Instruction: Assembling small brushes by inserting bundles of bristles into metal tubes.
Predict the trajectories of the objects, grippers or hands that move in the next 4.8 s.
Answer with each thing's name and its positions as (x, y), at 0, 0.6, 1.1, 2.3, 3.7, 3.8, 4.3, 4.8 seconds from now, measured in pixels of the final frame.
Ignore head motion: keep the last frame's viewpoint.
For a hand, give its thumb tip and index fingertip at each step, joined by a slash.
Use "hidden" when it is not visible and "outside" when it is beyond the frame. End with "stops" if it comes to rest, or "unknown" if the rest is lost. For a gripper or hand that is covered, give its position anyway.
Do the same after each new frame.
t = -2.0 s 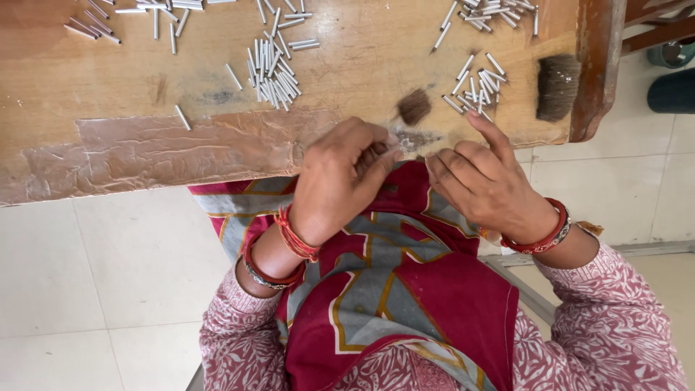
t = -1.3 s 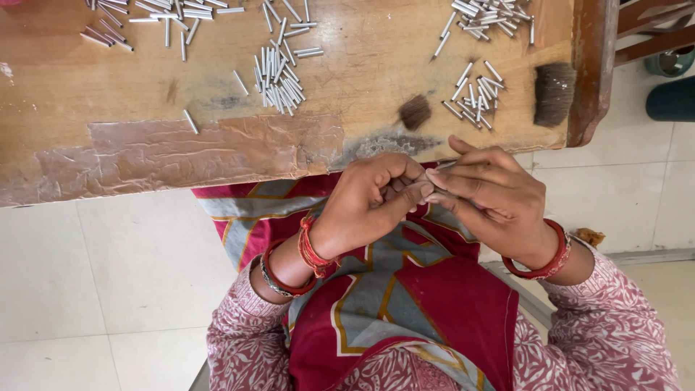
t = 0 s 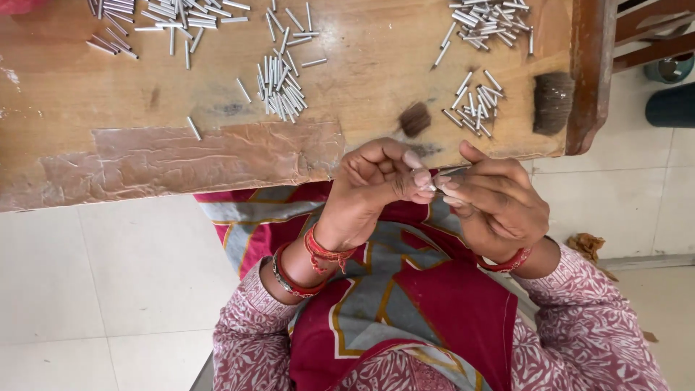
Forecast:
small clump of brown bristles: (414, 119) (414, 119) (414, 119) (414, 119) (422, 142) (422, 142) (428, 135) (411, 115)
small silver metal tube: (430, 186) (437, 193) (434, 178) (436, 201) hidden hidden hidden hidden
left hand: (416, 179)/(419, 164) (423, 186)/(422, 179) (416, 177)/(413, 167) (422, 195)/(417, 185) (420, 132)/(424, 115) (423, 140)/(425, 120) (425, 149)/(427, 118) (415, 126)/(401, 115)
right hand: (447, 188)/(448, 181) (446, 195)/(449, 186) (445, 183)/(441, 171) (447, 200)/(439, 181) (463, 167)/(436, 161) (442, 172)/(434, 160) (442, 169)/(435, 165) (442, 172)/(431, 162)

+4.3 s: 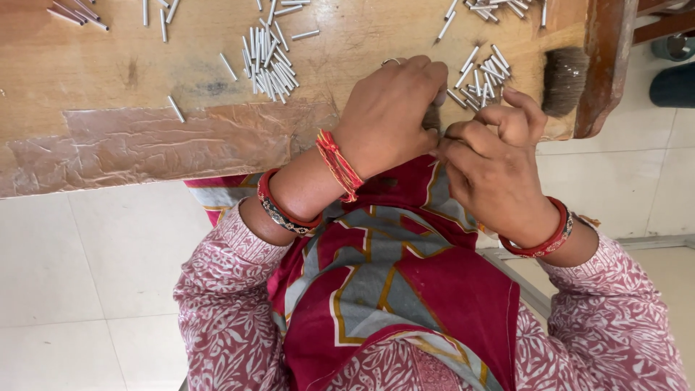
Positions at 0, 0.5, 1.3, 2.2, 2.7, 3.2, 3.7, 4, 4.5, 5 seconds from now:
small clump of brown bristles: (432, 117) (416, 95) (419, 97) stops
small silver metal tube: (305, 35) (305, 35) (305, 35) (385, 123) (434, 177) (442, 185) (441, 166) (448, 173) (449, 176) (487, 104)
thin tuft of brown bristles: hidden (424, 147) (435, 168) (442, 170) (446, 171) (446, 183) hidden hidden hidden hidden
left hand: (429, 132)/(432, 98) (420, 108)/(405, 95) (424, 169)/(421, 160) (306, 34)/(306, 25) (422, 165)/(429, 147) (426, 173)/(427, 165) (421, 160)/(417, 149) (425, 166)/(420, 156) (425, 169)/(423, 158) (411, 98)/(410, 82)
right hand: (447, 154)/(440, 150) (447, 157)/(435, 146) (445, 176)/(442, 167) (463, 168)/(456, 155) (459, 178)/(461, 169) (448, 184)/(454, 176) (450, 169)/(447, 154) (445, 169)/(447, 149) (452, 182)/(454, 160) (495, 114)/(498, 95)

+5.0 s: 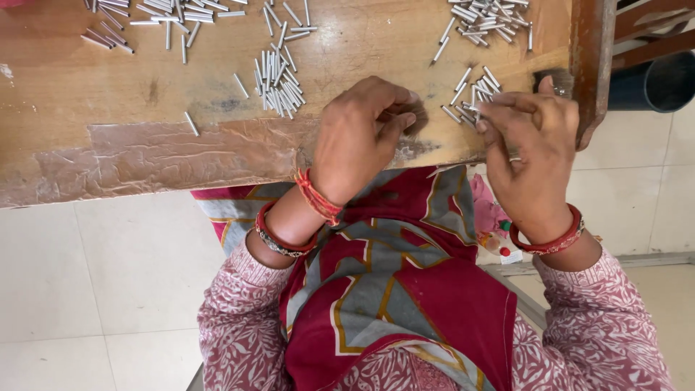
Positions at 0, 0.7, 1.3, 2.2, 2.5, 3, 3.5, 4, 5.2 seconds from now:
small clump of brown bristles: (413, 115) (419, 131) (420, 116) (412, 110) stops
small silver metal tube: (296, 36) (296, 36) (296, 36) (296, 36) (296, 36) (296, 36) (354, 92) (424, 159) (433, 168)
thin tuft of brown bristles: hidden hidden (420, 155) (427, 170) (429, 176) (430, 184) (433, 176) (437, 168) hidden
left hand: (407, 111)/(406, 96) (424, 132)/(422, 109) (415, 120)/(419, 98) (419, 181)/(413, 164) (415, 177)/(416, 172) (424, 186)/(426, 187) (294, 29)/(293, 29) (421, 164)/(431, 143) (417, 167)/(413, 155)
right hand: (486, 125)/(488, 108) (439, 164)/(434, 155) (444, 166)/(436, 159) (435, 182)/(434, 169) (438, 185)/(435, 174) (449, 191)/(435, 176) (453, 179)/(446, 168) (456, 176)/(450, 169) (446, 177)/(443, 161)

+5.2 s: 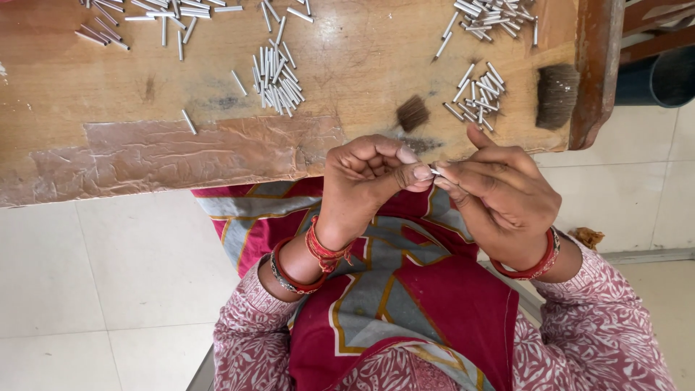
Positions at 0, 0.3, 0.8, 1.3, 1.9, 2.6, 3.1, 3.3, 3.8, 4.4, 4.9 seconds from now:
small clump of brown bristles: (413, 113) (413, 113) (413, 113) (413, 113) (415, 130) (422, 126) (411, 108) stops
small silver metal tube: (433, 172) (436, 176) (439, 181) (437, 190) hidden hidden hidden hidden hidden hidden hidden
thin tuft of brown bristles: hidden hidden hidden hidden hidden hidden (418, 152) (419, 151) (424, 163) (429, 179) (432, 178)
left hand: (417, 170)/(413, 158) (417, 176)/(412, 165) (418, 178)/(415, 167) (422, 183)/(417, 177) (412, 122)/(417, 113) (422, 129)/(425, 111) (410, 110)/(417, 91) (407, 112)/(395, 103) (407, 171)/(398, 156) (423, 183)/(418, 183) (400, 157)/(395, 154)
right hand: (446, 181)/(443, 165) (435, 194)/(449, 151) (453, 185)/(449, 164) (445, 189)/(439, 169) (458, 153)/(432, 149) (436, 154)/(433, 148) (441, 163)/(436, 152) (440, 163)/(431, 149) (434, 181)/(433, 166) (434, 194)/(434, 165) (456, 182)/(436, 173)

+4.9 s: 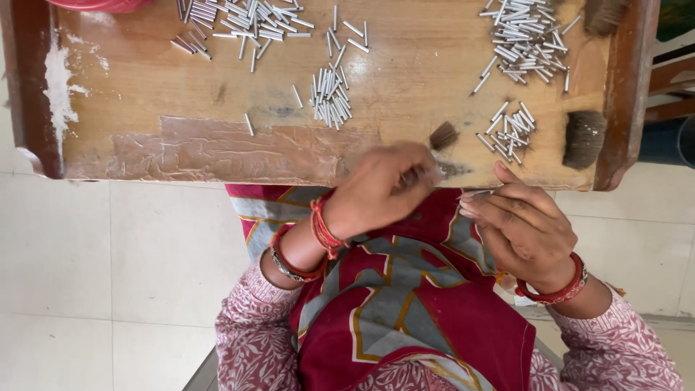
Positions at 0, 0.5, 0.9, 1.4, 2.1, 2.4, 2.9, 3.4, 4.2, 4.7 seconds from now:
small clump of brown bristles: (443, 136) (443, 136) (443, 136) (443, 136) (443, 136) (443, 136) (443, 136) (443, 136) (449, 156) (442, 159)
small silver metal tube: (357, 46) (413, 128) (463, 201) (465, 209) (462, 191) (465, 199) (468, 199) (464, 209) hidden hidden
left hand: (432, 179)/(428, 175) (358, 55)/(360, 45) (449, 192)/(455, 180) (451, 198)/(451, 193) (443, 186)/(441, 177) (446, 194)/(441, 188) (449, 197)/(446, 187) (449, 205)/(444, 197) (429, 150)/(442, 135) (420, 148)/(416, 137)
right hand: (482, 208)/(465, 196) (486, 204)/(475, 195) (476, 211)/(479, 203) (472, 213)/(477, 203) (472, 196)/(472, 183) (466, 201)/(471, 177) (467, 210)/(478, 181) (470, 211)/(469, 192) (457, 178)/(463, 149) (452, 170)/(454, 157)

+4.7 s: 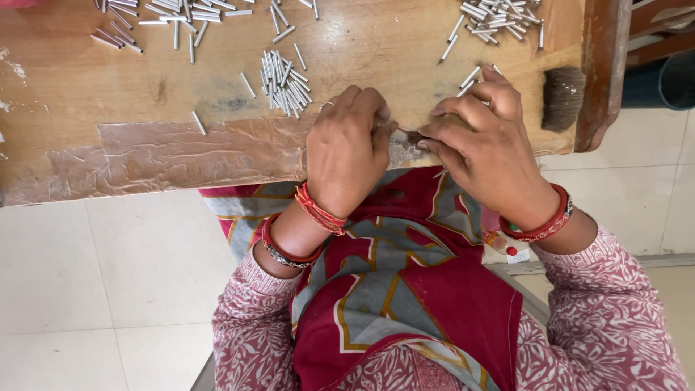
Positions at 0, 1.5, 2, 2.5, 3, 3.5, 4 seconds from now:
small clump of brown bristles: (413, 137) (426, 142) (431, 139) (421, 117) (421, 118) (423, 118) hidden
left hand: (389, 127)/(382, 116) (425, 114)/(421, 98) (427, 144)/(424, 123) (421, 121)/(412, 106) (406, 146)/(395, 135) (420, 127)/(414, 113) (422, 133)/(422, 116)
right hand: (426, 147)/(425, 133) (445, 161)/(444, 156) (445, 159)/(444, 156) (444, 165)/(435, 149) (435, 173)/(435, 160) (438, 159)/(434, 146) (437, 158)/(435, 152)

